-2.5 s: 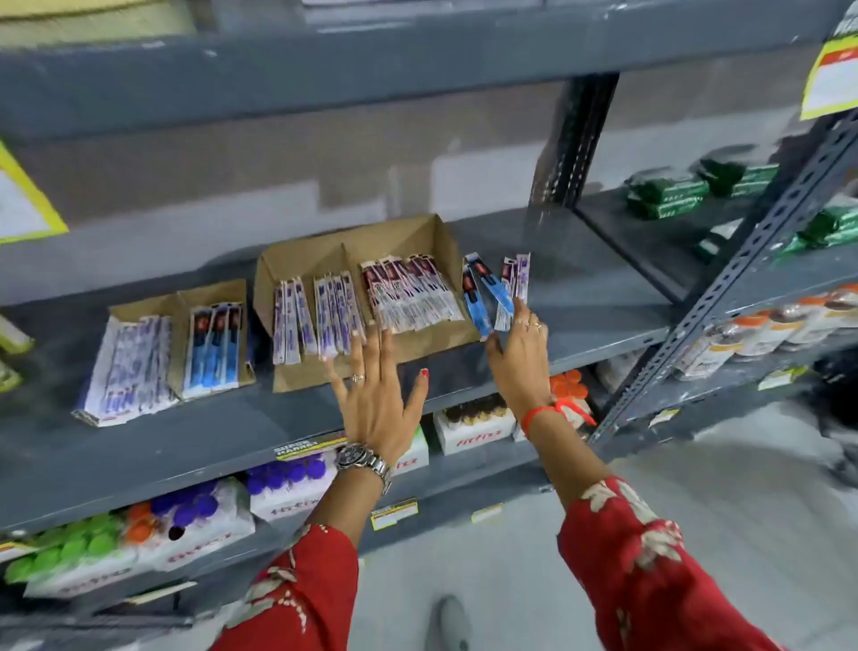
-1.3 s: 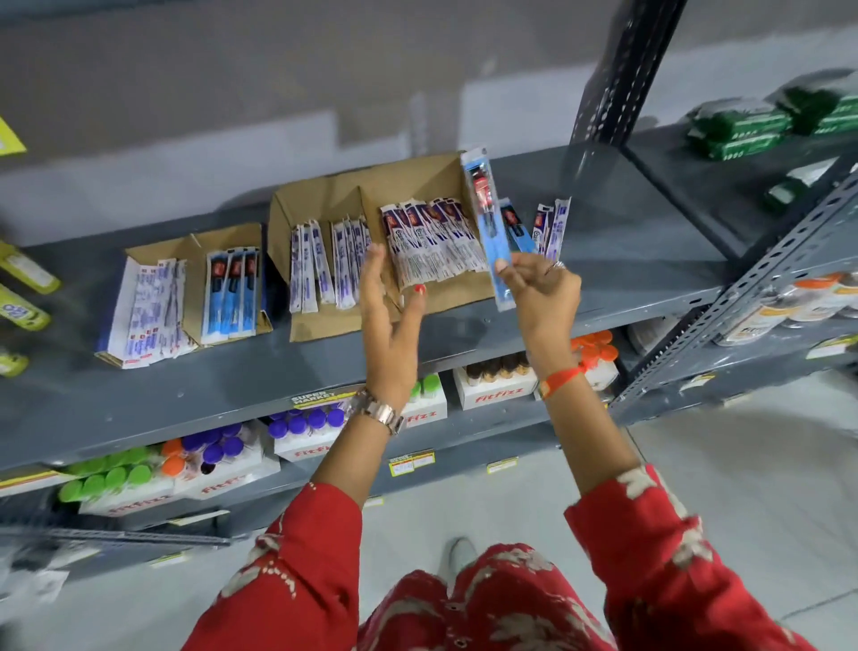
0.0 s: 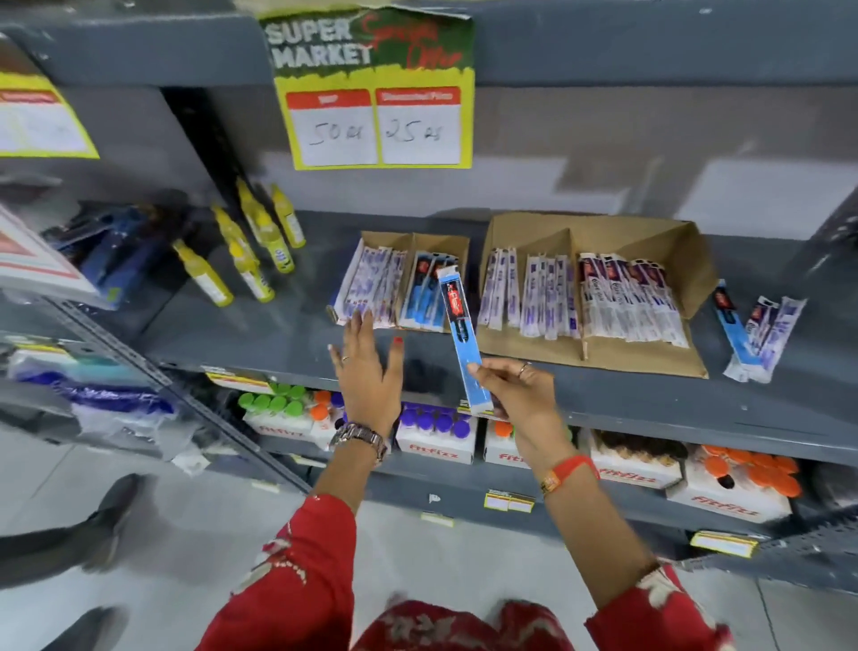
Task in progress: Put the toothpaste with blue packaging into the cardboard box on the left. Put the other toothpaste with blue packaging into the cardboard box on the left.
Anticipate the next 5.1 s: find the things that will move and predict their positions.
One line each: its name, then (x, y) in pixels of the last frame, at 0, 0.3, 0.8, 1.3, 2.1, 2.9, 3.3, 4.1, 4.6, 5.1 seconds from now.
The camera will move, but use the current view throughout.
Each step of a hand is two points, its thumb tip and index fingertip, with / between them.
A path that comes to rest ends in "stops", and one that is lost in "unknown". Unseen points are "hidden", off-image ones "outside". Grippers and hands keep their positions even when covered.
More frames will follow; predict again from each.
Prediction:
blue toothpaste pack: (464, 338) (426, 307) (426, 284) (432, 290) (432, 290) (432, 290) (432, 290) hidden hidden hidden
blue toothpaste pack: (733, 326) (733, 326) (733, 326) (733, 326) (733, 326) (765, 283) (621, 292) (516, 298) (501, 292) (416, 288)
left hand: (397, 335)/(367, 311) (377, 360)/(349, 324) (375, 361)/(353, 328) (383, 362)/(351, 325) (565, 413)/(535, 370) (569, 412)/(539, 372) (562, 314)/(552, 280) (458, 249)/(496, 240) (443, 279)/(425, 250) (368, 347)/(336, 313)
right hand: (470, 366)/(471, 365) (416, 324)/(423, 326) (423, 304)/(425, 299) (463, 297)/(459, 289) (749, 342)/(764, 352) (774, 327)/(765, 333) (657, 342)/(654, 350) (561, 340)/(552, 334) (530, 340)/(529, 333) (417, 328)/(424, 332)

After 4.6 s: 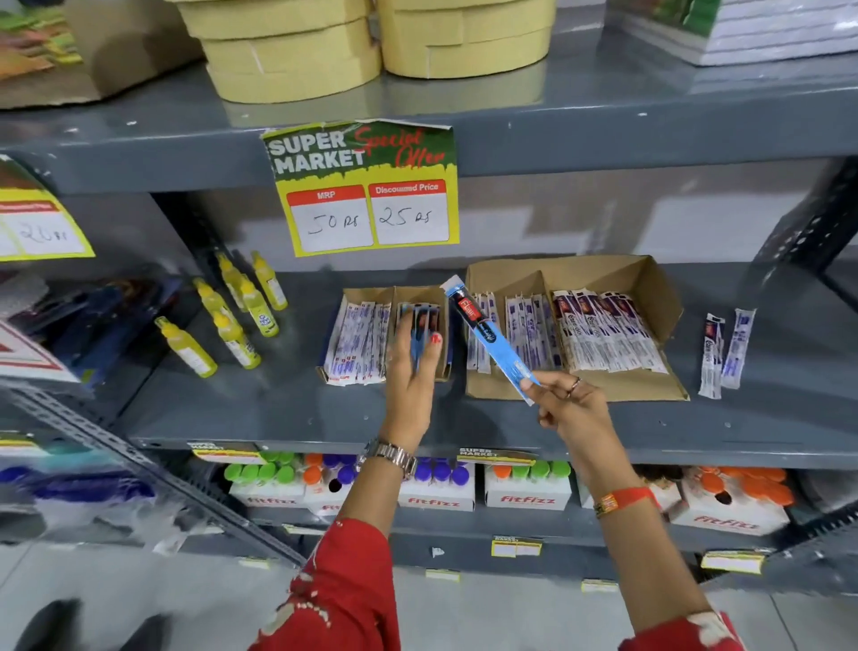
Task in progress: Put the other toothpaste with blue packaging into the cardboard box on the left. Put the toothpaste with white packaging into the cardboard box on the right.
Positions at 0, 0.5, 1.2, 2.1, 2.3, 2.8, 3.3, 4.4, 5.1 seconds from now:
blue toothpaste pack: (491, 340) (407, 342) (412, 336) stops
white toothpaste pack with red and navy top: (712, 356) (712, 356) (712, 356) (712, 356) (712, 356) (715, 354) (699, 338) (538, 313) (594, 311)
left hand: (435, 333)/(414, 306) (363, 404)/(328, 373) (361, 411)/(332, 374) (510, 419)/(483, 371) (516, 428)/(488, 380) (515, 424)/(488, 382) (516, 405)/(494, 370) (480, 268)/(545, 263) (524, 407)/(505, 357)
right hand: (524, 384)/(523, 377) (411, 381)/(420, 385) (406, 353)/(412, 368) (625, 359)/(634, 364) (694, 376)/(699, 377) (709, 373)/(731, 392) (714, 370)/(718, 382) (570, 375)/(576, 368) (606, 365)/(610, 360)

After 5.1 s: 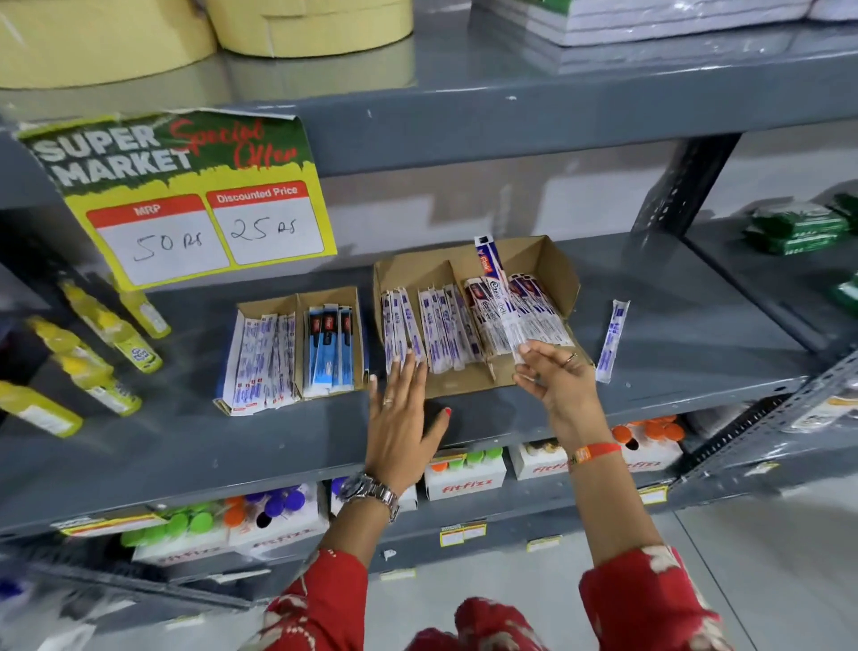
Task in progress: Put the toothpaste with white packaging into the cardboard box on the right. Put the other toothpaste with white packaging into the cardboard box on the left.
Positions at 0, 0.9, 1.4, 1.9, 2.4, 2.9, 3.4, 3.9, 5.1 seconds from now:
white toothpaste pack with red and navy top: (501, 298) (510, 313) (517, 312) hidden hidden hidden hidden hidden hidden
white toothpaste pack with purple print: (611, 341) (611, 341) (625, 334) (633, 308) (460, 340) (396, 357) (309, 367) (281, 366) (222, 369)
left hand: (447, 404)/(422, 356) (443, 419)/(418, 373) (445, 421)/(422, 376) (449, 419)/(421, 367) (413, 332)/(429, 317) (345, 331)/(388, 309) (278, 324)/(347, 299) (250, 338)/(313, 311) (236, 450)/(209, 420)
right hand: (519, 350)/(522, 345) (521, 330)/(530, 335) (605, 364)/(631, 373) (624, 356)/(621, 361) (514, 367)/(514, 373) (453, 393)/(453, 387) (389, 412)/(389, 407) (362, 412)/(358, 405) (255, 392)/(253, 394)

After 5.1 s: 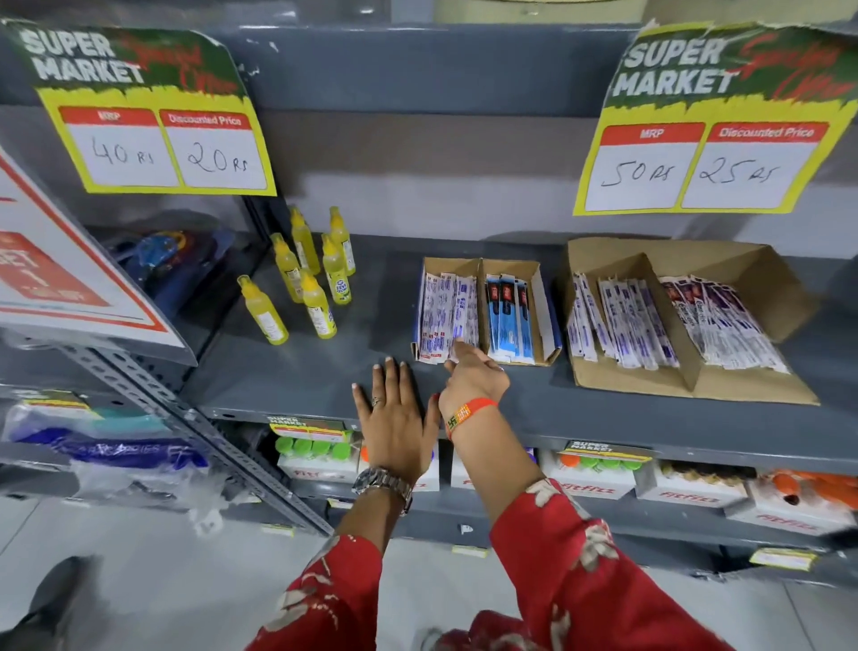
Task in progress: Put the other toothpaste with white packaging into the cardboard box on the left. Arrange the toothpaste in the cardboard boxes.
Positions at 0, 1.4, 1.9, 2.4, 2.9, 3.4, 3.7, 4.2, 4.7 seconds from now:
white toothpaste pack with purple print: (461, 314) (567, 298) (648, 308) (629, 312) (627, 311) hidden hidden hidden hidden
left hand: (433, 393)/(399, 360) (458, 394)/(415, 349) (585, 400)/(543, 345) (579, 407)/(540, 358) (610, 399)/(590, 345) (607, 370)/(604, 327) (631, 354)/(637, 307) (756, 365)/(719, 323) (767, 356)/(758, 314)
right hand: (455, 344)/(458, 345) (569, 360)/(573, 349) (645, 357)/(658, 350) (625, 350)/(629, 342) (650, 338)/(639, 321) (629, 334)/(622, 343) (734, 321)/(714, 313) (776, 374)/(765, 369) (774, 371)/(760, 369)

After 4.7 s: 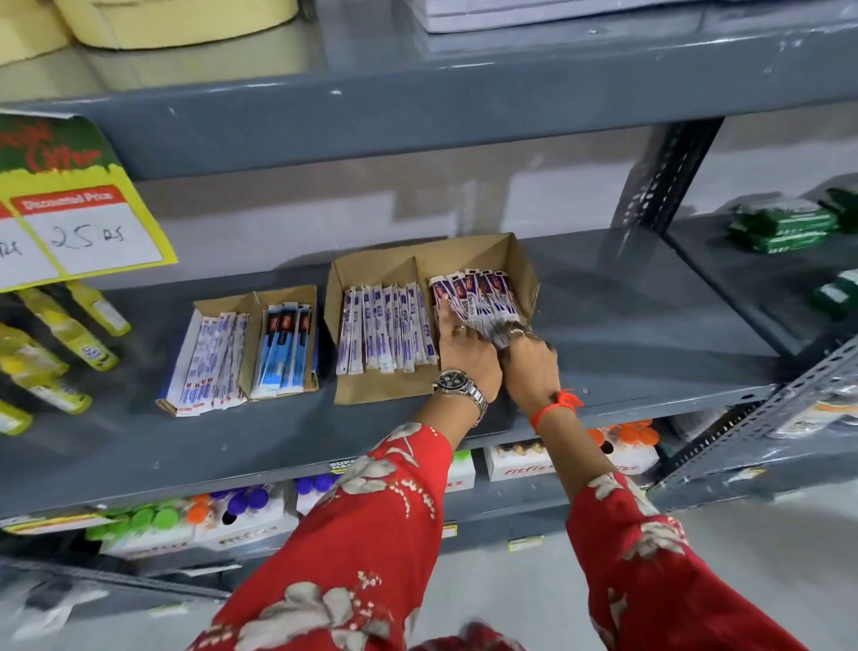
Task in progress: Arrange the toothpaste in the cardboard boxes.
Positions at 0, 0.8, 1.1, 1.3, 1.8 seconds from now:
left hand: (494, 340)/(487, 302) (354, 323)/(316, 286) (258, 380)/(240, 333) (226, 387)/(204, 351) (227, 407)/(205, 373)
right hand: (507, 351)/(502, 351) (438, 328)/(427, 303) (297, 387)/(277, 340) (270, 395)/(255, 358) (272, 410)/(272, 397)

